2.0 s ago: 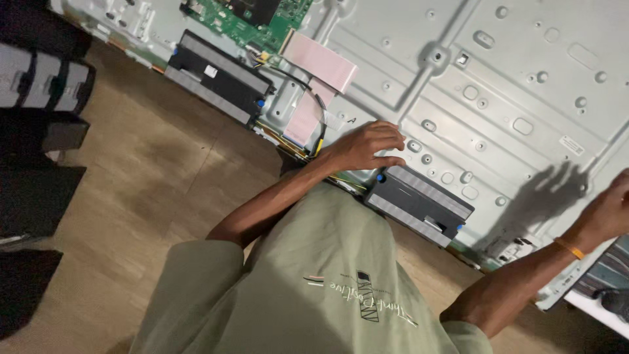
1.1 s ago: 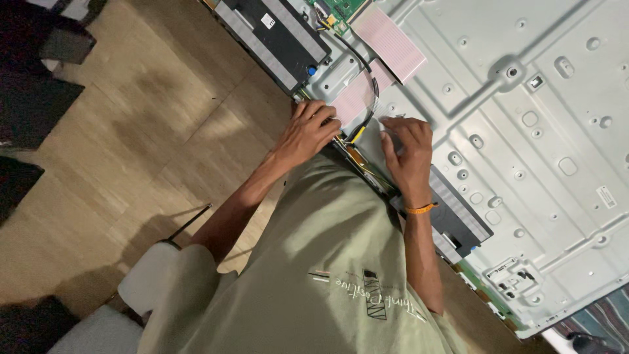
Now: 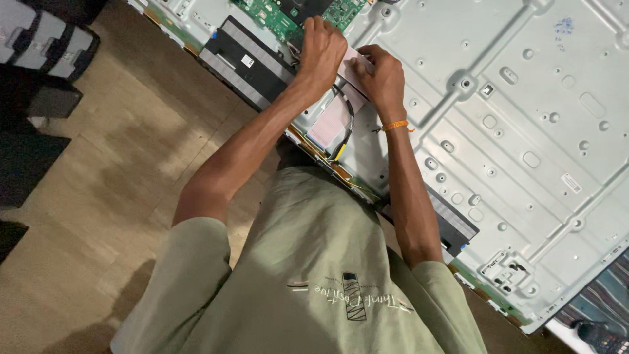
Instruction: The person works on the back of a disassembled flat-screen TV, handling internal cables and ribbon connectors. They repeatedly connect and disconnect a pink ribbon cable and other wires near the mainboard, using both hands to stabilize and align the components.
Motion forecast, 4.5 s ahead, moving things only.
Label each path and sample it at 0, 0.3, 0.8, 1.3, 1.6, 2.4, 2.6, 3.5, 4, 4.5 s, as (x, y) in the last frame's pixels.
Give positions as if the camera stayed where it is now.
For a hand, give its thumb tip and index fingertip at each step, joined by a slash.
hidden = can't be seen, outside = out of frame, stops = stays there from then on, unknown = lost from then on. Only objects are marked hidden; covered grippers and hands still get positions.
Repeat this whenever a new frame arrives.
pink ribbon cable: (352, 67) (347, 64) (359, 67) (348, 71) (344, 73) (359, 73) (365, 76) (354, 72) (344, 70) (343, 76)
left hand: (324, 50)/(325, 42) (319, 31)/(320, 28) (323, 69)/(317, 64) (350, 101)/(346, 80) (358, 122)/(353, 91) (370, 123)/(367, 96) (372, 122)/(371, 95) (345, 118)/(355, 88) stops
right hand: (356, 60)/(361, 50) (354, 56)/(360, 51) (366, 56)/(366, 66) (470, 144)/(492, 132) outside outside (538, 177)/(557, 172) (359, 107)/(380, 86) (371, 193)/(375, 189) (304, 177)/(327, 169)

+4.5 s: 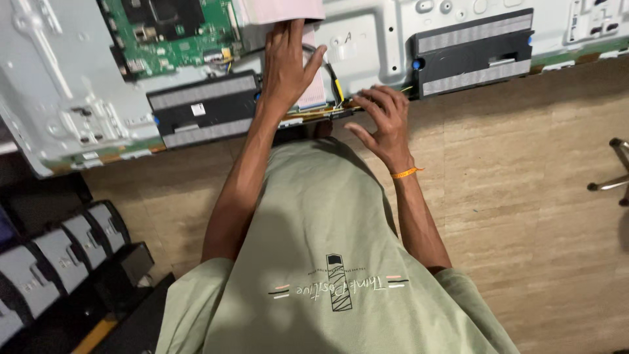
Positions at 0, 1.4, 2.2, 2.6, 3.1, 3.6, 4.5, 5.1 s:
right hand: (347, 125)/(358, 99) (339, 121)/(347, 110) stops

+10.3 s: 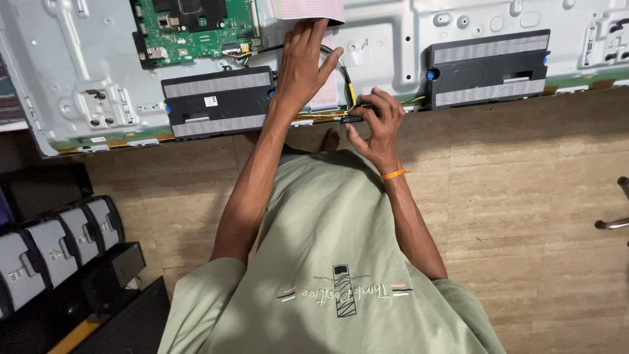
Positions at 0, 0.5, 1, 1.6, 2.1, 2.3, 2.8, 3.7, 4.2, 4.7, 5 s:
pink ribbon cable: (309, 9) (309, 9) (308, 10) (307, 8) (307, 9) (307, 9) (307, 9) outside stops

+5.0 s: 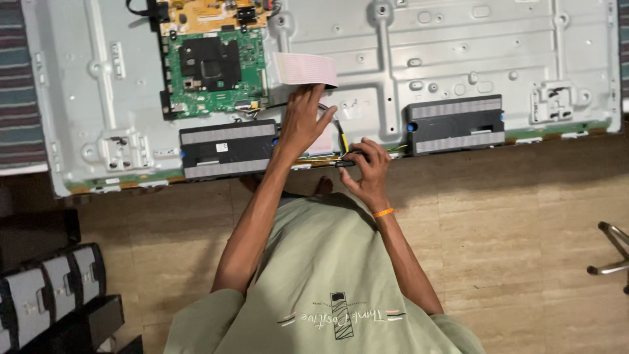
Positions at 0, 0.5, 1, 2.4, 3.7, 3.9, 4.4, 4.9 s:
left hand: (334, 108)/(322, 79) (333, 108)/(321, 81) (332, 109)/(320, 82) (329, 111)/(315, 81) (324, 157)/(323, 152) (331, 180)/(328, 181) (334, 168)/(340, 169) (339, 172)/(344, 171)
right hand: (342, 169)/(347, 160) (361, 148)/(366, 136) (372, 103)/(382, 87) (365, 107)/(370, 99) (372, 103)/(376, 98) (372, 103)/(375, 97) (371, 105)/(374, 100) (369, 109)/(383, 91)

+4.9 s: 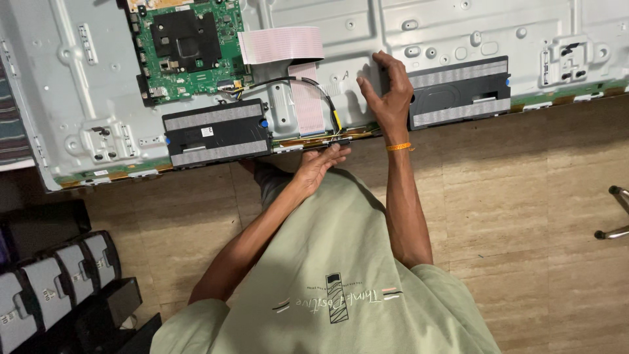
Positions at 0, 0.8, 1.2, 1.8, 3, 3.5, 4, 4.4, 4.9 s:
left hand: (335, 148)/(340, 147) (334, 146)/(344, 149) (333, 145)/(344, 148) (339, 142)/(344, 136) (342, 145)/(346, 135) (337, 142)/(344, 143) (336, 144)/(344, 143) (337, 147)/(342, 140) (336, 147)/(340, 139)

